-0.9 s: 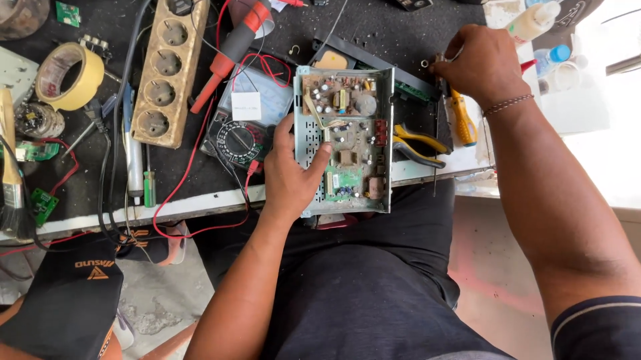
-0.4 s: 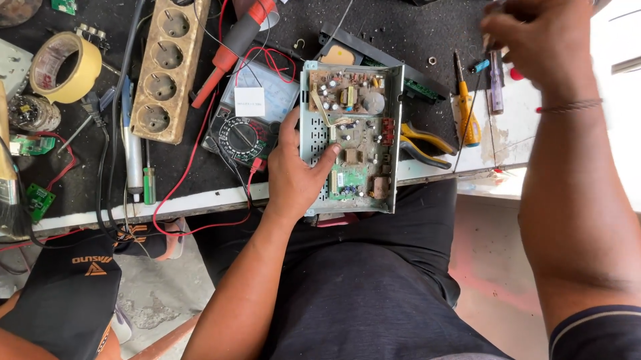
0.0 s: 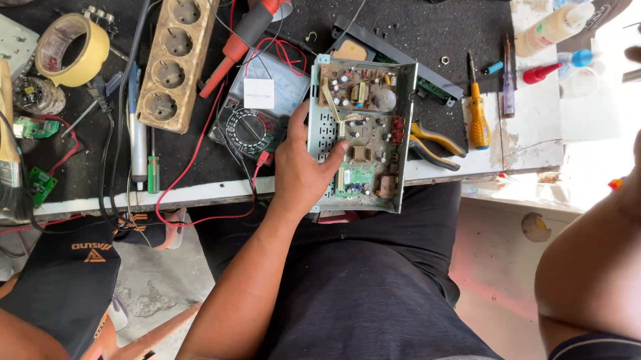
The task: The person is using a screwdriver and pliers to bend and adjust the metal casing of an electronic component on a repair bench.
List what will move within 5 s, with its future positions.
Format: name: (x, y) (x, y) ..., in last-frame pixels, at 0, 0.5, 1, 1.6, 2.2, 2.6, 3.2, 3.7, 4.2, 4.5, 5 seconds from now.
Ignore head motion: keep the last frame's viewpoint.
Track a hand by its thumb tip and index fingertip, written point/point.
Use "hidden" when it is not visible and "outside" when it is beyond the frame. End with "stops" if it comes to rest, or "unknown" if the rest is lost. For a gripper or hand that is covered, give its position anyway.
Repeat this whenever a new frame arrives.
long screwdriver with clear handle: (495, 91) (502, 104) (505, 107) (510, 107) (494, 101) (485, 104) (511, 116) (504, 117) (492, 119) (485, 107) (483, 101)

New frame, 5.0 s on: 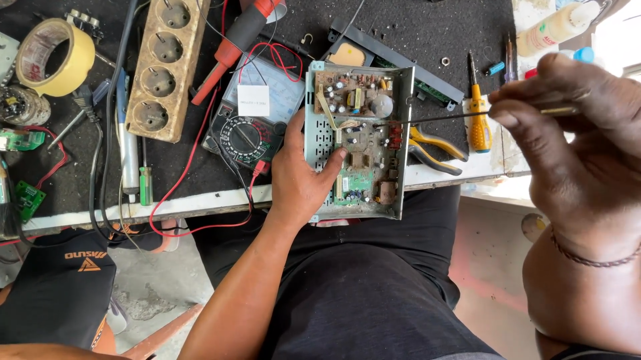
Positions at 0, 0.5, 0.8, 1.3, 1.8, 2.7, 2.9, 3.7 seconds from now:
long screwdriver with clear handle: (485, 113) (484, 112) (487, 117) (446, 155) (426, 175) (416, 176) stops
left hand: (342, 152)/(302, 110) (342, 152)/(302, 110) (342, 152)/(302, 111) (323, 144)/(300, 108) (333, 160)/(304, 114) (348, 157)/(332, 135) (347, 155)/(332, 135) (344, 154)/(331, 130)
right hand: (502, 109)/(542, 70) (537, 116)/(544, 62) (539, 114)/(559, 52) outside/(616, 117) (396, 183)/(411, 165) (395, 179)/(409, 172) stops

